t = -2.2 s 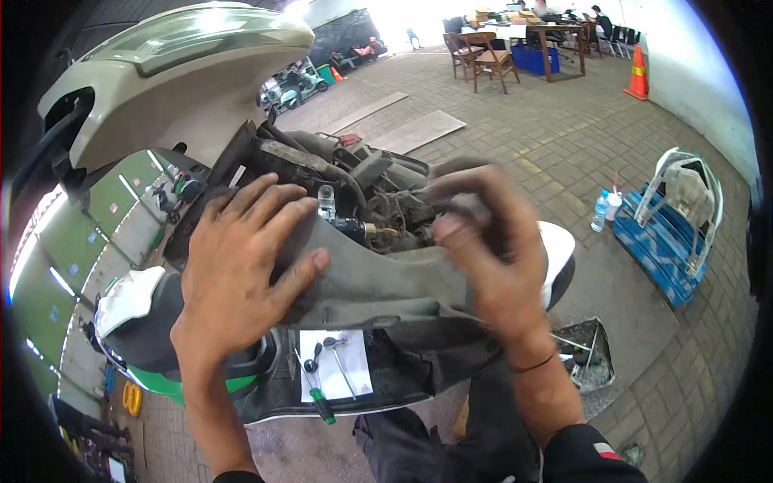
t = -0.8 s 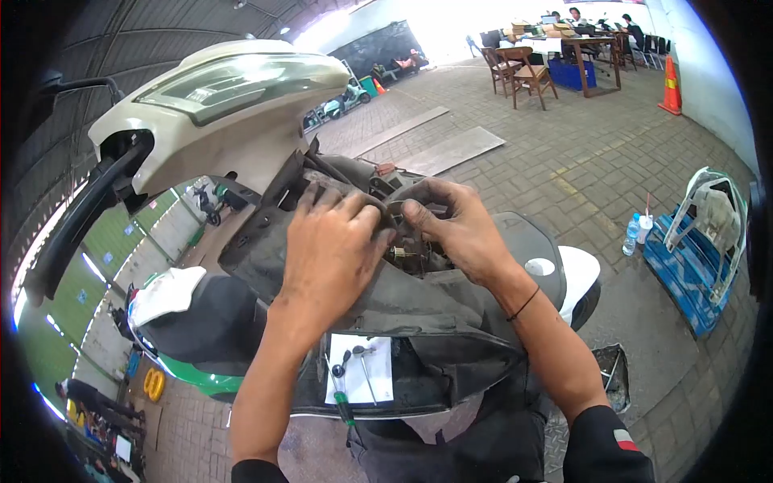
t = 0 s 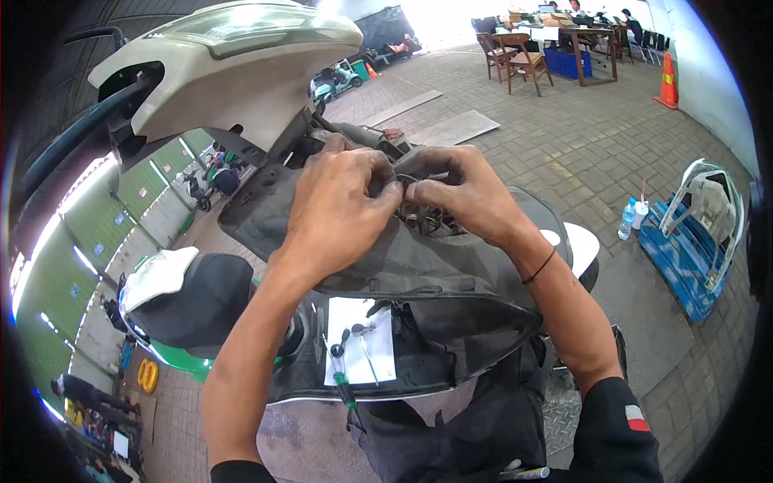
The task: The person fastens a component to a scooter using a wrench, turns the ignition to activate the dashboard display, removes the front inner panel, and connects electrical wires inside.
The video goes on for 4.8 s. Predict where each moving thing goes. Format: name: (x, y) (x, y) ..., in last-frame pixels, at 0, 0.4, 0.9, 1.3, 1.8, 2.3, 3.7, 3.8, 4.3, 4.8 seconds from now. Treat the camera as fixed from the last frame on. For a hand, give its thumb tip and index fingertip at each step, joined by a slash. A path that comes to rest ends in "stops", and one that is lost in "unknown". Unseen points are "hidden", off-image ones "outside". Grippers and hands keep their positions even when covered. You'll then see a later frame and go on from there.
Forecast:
black L-shaped hex wrench: hidden hidden hidden (286, 210) (301, 203) (308, 197) (301, 197) (299, 199) hidden hidden
left hand: (389, 188)/(377, 177) (394, 184)/(383, 178) (241, 201)/(244, 195) (278, 220)/(270, 212) (275, 195)/(311, 200) (284, 190)/(313, 201) (295, 200)/(299, 192) (286, 204)/(297, 195) (292, 194)/(305, 191) (307, 215)/(305, 200)
right hand: (407, 191)/(399, 181) (414, 182)/(403, 175) (443, 206)/(418, 192) (424, 234)/(414, 234) (433, 234)/(420, 230) (432, 233)/(425, 232) (440, 240)/(423, 235) (440, 240)/(422, 235) (450, 245)/(427, 229) (453, 245)/(429, 232)

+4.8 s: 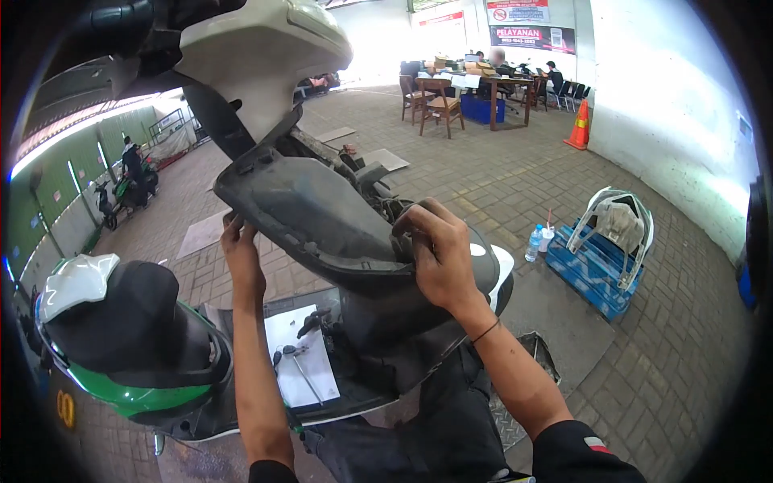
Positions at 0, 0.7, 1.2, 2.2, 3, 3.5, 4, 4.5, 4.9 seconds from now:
black L-shaped hex wrench: hidden hidden hidden hidden (238, 230) (241, 222) (244, 214) (247, 207) (253, 208)
left hand: (257, 220)/(254, 205) (244, 205)/(252, 198) (244, 207)/(243, 196) (246, 215)/(257, 207) (251, 214)/(245, 206) (241, 211)/(254, 208) (245, 202)/(258, 196) (237, 196)/(238, 189) (244, 198)/(257, 203)

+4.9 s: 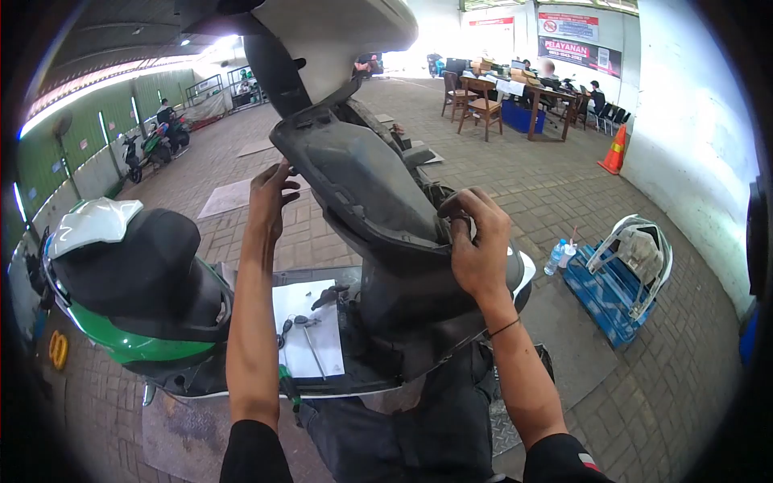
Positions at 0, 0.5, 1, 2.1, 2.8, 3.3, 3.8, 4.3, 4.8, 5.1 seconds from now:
left hand: (286, 160)/(298, 167) (282, 161)/(292, 167) (287, 165)/(292, 167) (298, 174)/(295, 175) (289, 154)/(301, 165) (293, 161)/(302, 164) (294, 154)/(307, 160) (292, 161)/(302, 157) (289, 159)/(300, 170) (290, 153)/(293, 162)

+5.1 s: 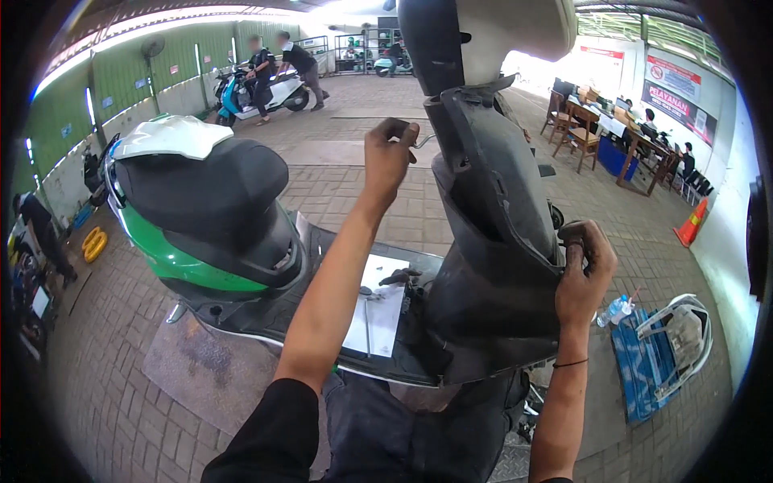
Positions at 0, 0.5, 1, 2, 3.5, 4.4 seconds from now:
left hand: (419, 124)/(416, 134) (402, 134)/(415, 151) (410, 126)/(414, 136) (396, 132)/(400, 126) (397, 149)/(403, 144) (394, 133)/(405, 130)

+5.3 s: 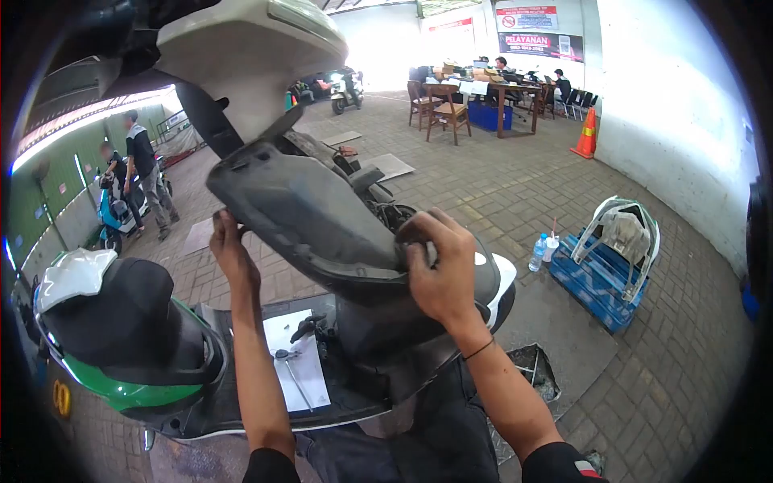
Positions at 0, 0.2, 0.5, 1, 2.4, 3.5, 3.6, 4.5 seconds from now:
left hand: (233, 215)/(239, 210) (228, 205)/(234, 199) (232, 211)/(240, 202) (241, 215)/(254, 216) (238, 207)/(253, 221) (250, 213)/(242, 191) (246, 214)/(241, 196) (245, 204)/(236, 183)

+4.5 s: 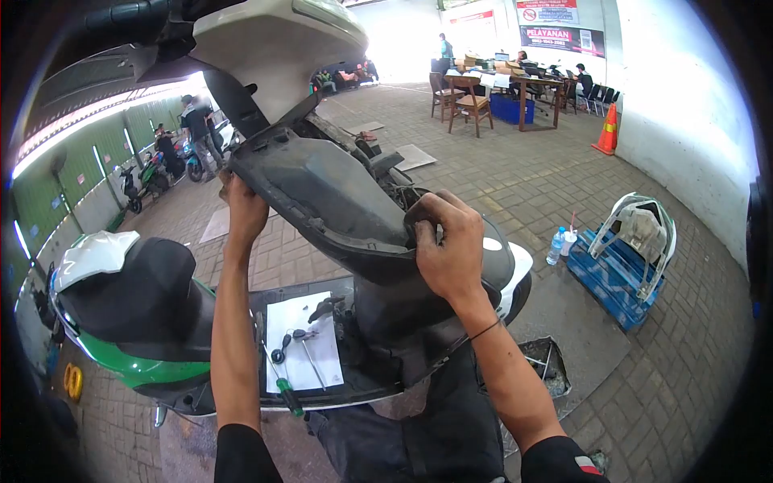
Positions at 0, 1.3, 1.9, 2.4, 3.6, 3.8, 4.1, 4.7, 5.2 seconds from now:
black plastic scooter front inner panel: (362, 248) (362, 248) (362, 248) (362, 248) (362, 248) (362, 257) (351, 254) (340, 255) (317, 265)
left hand: (270, 184)/(262, 164) (267, 177)/(264, 162) (264, 177)/(272, 170) (271, 204)/(277, 206) (386, 176)/(381, 140) (367, 183)/(361, 144) (327, 154)/(326, 136) (253, 130)/(262, 121) (205, 182)/(236, 182)

